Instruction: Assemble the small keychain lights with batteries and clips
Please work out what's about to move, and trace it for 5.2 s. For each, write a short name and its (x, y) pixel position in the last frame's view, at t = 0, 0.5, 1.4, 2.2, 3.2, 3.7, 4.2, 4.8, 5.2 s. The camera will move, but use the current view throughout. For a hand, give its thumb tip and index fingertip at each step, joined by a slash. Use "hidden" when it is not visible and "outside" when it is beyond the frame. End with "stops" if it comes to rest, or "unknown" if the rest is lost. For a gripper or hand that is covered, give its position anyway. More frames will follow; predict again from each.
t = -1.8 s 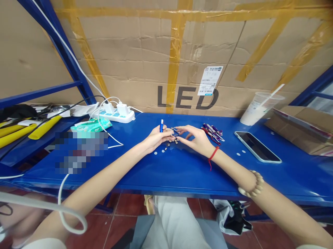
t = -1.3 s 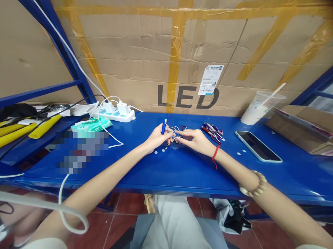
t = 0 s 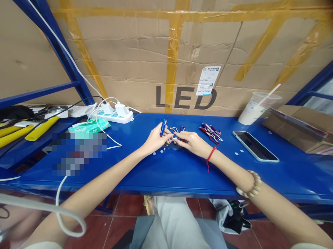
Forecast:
blue keychain light body: (162, 128) (163, 127) (165, 129) (169, 142) (175, 139) (179, 137) (172, 135) (170, 139) (168, 139)
blue carabiner clip: (177, 137) (177, 134) (185, 140) (182, 143) stops
left hand: (176, 135)/(167, 131) (178, 135)/(169, 129) (183, 144)/(170, 133) (183, 147)/(176, 144) (175, 146)/(175, 145) (180, 138)/(182, 137) (176, 137)/(174, 134) (176, 139)/(177, 137) (176, 141)/(175, 137)
right hand: (175, 141)/(172, 140) (178, 136)/(173, 133) (185, 141)/(183, 137) (185, 134)/(183, 137) (187, 131)/(186, 133) (186, 134)/(184, 135) (180, 154)/(177, 152) (181, 131)/(181, 128) (177, 138)/(176, 137)

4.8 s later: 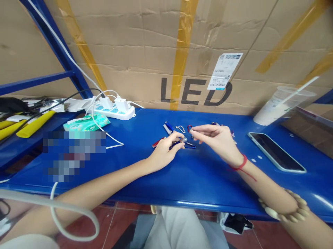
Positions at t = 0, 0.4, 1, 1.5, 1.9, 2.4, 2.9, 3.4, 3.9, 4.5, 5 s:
blue keychain light body: (177, 142) (174, 142) (175, 145) (174, 139) (169, 129) (175, 139) (182, 147) (177, 141) (175, 139) stops
left hand: (184, 143)/(185, 140) (184, 144)/(183, 140) (185, 147)/(185, 143) (182, 140)/(180, 138) (178, 132)/(172, 129) (183, 140)/(181, 137) (189, 150)/(187, 147) (187, 144)/(184, 140) (184, 143)/(183, 139) (183, 142)/(181, 139) (183, 142)/(180, 137)
right hand: (191, 133)/(190, 130) (186, 142)/(184, 141) (188, 145)/(185, 147) (198, 130)/(196, 129) (193, 134)/(189, 133) (184, 143)/(183, 141) (183, 142)/(184, 142) (190, 133)/(188, 133) (190, 142)/(184, 142) (188, 145)/(182, 143) (187, 139)/(182, 136)

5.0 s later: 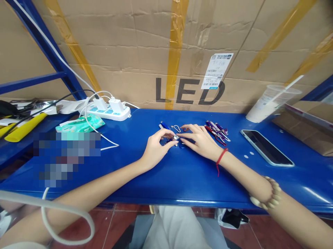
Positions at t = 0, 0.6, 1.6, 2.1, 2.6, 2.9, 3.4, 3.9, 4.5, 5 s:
small silver end cap: (189, 135) (189, 135) (189, 135) (189, 135) (189, 135) (188, 135) (186, 131) (182, 142) (180, 144) (178, 140)
left hand: (178, 141)/(175, 137) (182, 145)/(179, 140) (180, 141)/(177, 136) (180, 142)/(178, 137) (175, 136)/(174, 132) (178, 136)/(178, 135) (178, 138)/(182, 138) (178, 144)/(182, 143) (176, 146)/(178, 146) (177, 142)/(182, 138)
right hand: (182, 139)/(177, 135) (180, 142)/(181, 142) (181, 139)/(182, 139) (183, 138)/(180, 138) (190, 127)/(190, 126) (189, 136)/(188, 133) (187, 130)/(185, 130) (183, 141)/(184, 142) (179, 143)/(182, 147) (179, 141)/(181, 141)

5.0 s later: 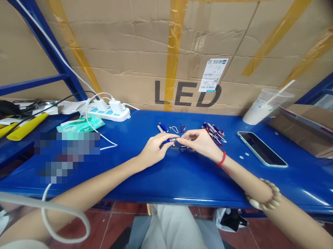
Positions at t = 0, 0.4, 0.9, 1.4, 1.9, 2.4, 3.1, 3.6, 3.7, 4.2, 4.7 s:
left hand: (174, 142)/(178, 138) (175, 143)/(177, 143) (173, 149)/(173, 150) (172, 147)/(172, 147) (174, 140)/(176, 138) (174, 146)/(172, 147) (174, 146)/(174, 146) (173, 146)/(174, 146) (173, 145)/(176, 142) (175, 141)/(176, 138) (173, 147)/(173, 148)
right hand: (176, 141)/(178, 141) (181, 141)/(178, 140) (175, 145)/(178, 147) (175, 144)/(177, 148) (177, 140)/(177, 136) (178, 144)/(178, 145) (177, 142)/(178, 144) (175, 142)/(179, 149) (175, 141)/(178, 148) (180, 141)/(179, 139) (176, 144)/(177, 146)

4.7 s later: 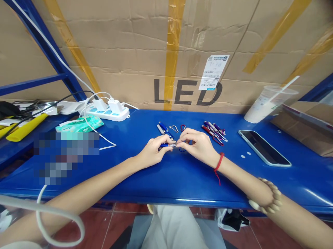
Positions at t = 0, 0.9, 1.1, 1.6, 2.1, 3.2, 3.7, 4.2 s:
blue keychain light body: (165, 145) (165, 137) (161, 134) (158, 134) (159, 134) (163, 138) (162, 136) (160, 135)
blue carabiner clip: (183, 149) (183, 149) (183, 149) (173, 141) (173, 142) (176, 145) (180, 128) (174, 138)
small silver end cap: (174, 145) (172, 135) (167, 131) (158, 127) (159, 128) (164, 133) (162, 132) (160, 131)
left hand: (173, 147)/(172, 148) (173, 138)/(176, 129) (171, 135)/(171, 124) (173, 134)/(163, 137) (176, 136)/(162, 137) (175, 139)/(164, 142) (171, 132)/(170, 140) (171, 134)/(164, 137)
right hand: (175, 144)/(176, 146) (180, 136)/(180, 135) (184, 151)/(182, 144) (176, 143)/(176, 141) (174, 146)/(171, 139) (175, 149)/(174, 150) (184, 133)/(178, 136) (177, 145)/(170, 136)

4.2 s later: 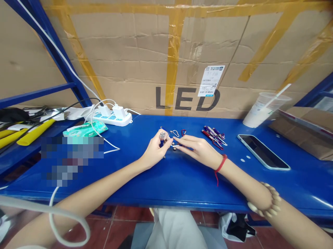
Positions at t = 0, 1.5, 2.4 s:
blue keychain light body: (162, 139) (169, 140) (166, 141)
blue carabiner clip: (175, 142) (185, 132) (177, 138)
left hand: (173, 138)/(166, 141) (174, 142)/(175, 142) (172, 140)/(174, 139)
right hand: (178, 149)/(172, 140) (186, 134)/(182, 137) (177, 142)/(174, 144)

